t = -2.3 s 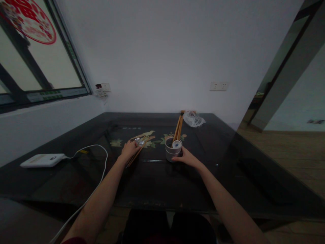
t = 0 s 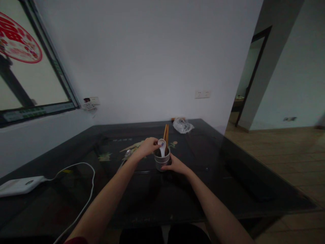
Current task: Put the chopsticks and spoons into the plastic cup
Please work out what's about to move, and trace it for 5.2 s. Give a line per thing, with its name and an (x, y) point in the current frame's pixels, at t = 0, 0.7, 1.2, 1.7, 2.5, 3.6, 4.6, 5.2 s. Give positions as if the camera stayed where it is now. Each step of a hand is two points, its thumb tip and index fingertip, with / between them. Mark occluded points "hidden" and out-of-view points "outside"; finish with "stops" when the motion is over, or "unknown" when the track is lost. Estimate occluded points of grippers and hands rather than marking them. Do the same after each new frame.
white soup spoon: (162, 146) (121, 147) (120, 155) (117, 161) (117, 162) (114, 162) stops
bunch of brown wooden chopsticks: (166, 138) (166, 138) (166, 138) (166, 138) (166, 138) (165, 141) (125, 165) (128, 165)
left hand: (161, 145)/(160, 146) (121, 147)/(123, 149) (119, 152)/(119, 156) (118, 157)/(116, 161) (118, 159)/(114, 161) (169, 143)/(169, 147) (134, 155)/(130, 159) (134, 153)/(133, 155)

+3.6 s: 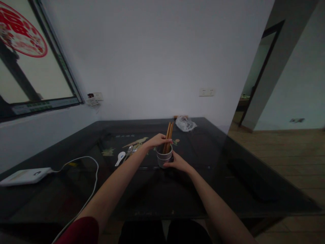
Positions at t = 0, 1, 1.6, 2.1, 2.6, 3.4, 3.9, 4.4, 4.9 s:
bunch of brown wooden chopsticks: (168, 139) (128, 161) (130, 161) (133, 161) (132, 161) stops
left hand: (172, 141)/(171, 144) (136, 152)/(133, 155) (136, 150)/(135, 152) (139, 152)/(136, 154) unknown

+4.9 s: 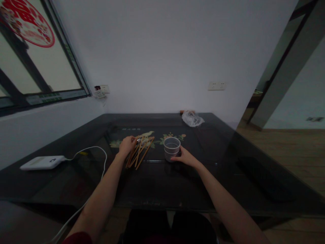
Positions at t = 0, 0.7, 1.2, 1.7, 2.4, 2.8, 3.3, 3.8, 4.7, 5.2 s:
clear plastic cup: (172, 150) (172, 149) (170, 147) (128, 131) (122, 138) stops
left hand: (136, 140)/(136, 140) (168, 160)/(168, 147) (172, 158)/(169, 144) (135, 137)/(129, 130) (127, 144)/(119, 139) (128, 145)/(120, 140) (128, 145)/(120, 139) (124, 149)/(119, 148) (131, 151)/(129, 154) (133, 150)/(131, 152)
right hand: (171, 160)/(172, 144) (170, 159)/(172, 143) (169, 157)/(171, 142) (170, 154)/(169, 148) (170, 155)/(168, 153) stops

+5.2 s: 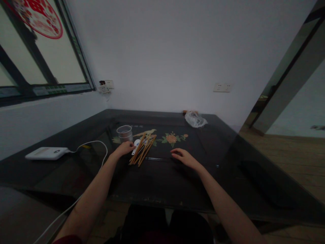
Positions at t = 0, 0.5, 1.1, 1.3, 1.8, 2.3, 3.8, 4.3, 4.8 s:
left hand: (135, 147)/(134, 149) (136, 140)/(132, 146) (175, 154)/(172, 159) (173, 157)/(171, 159) (173, 160)/(173, 159) stops
right hand: (172, 155)/(171, 153) (172, 155)/(171, 152) (177, 152)/(178, 157) stops

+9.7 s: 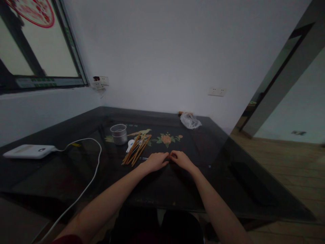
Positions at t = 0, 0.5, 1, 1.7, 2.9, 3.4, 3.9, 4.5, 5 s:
white soup spoon: (130, 144) (130, 144) (130, 144) (129, 144) (130, 142) (134, 143) (146, 144) (166, 150) (182, 149)
bunch of brown wooden chopsticks: (135, 150) (135, 150) (135, 150) (135, 150) (134, 148) (137, 149) (149, 152) (171, 160) (187, 159)
metal spoon: hidden hidden hidden hidden (138, 137) (141, 138) (154, 140) (175, 147) (190, 146)
left hand: (168, 163)/(168, 159) (164, 154)/(165, 154) (142, 136)/(142, 137) (132, 142)/(130, 143) (132, 146)/(130, 144) (134, 145)/(134, 145) (147, 148)/(146, 148) (168, 155)/(167, 154) (184, 154)/(182, 152)
right hand: (171, 157)/(170, 158) (171, 157)/(170, 158) (171, 157)/(171, 159) (168, 156)/(168, 159) (131, 150)/(132, 144) (134, 150)/(134, 144) (147, 153)/(148, 147) (168, 160)/(167, 153) (184, 160)/(183, 152)

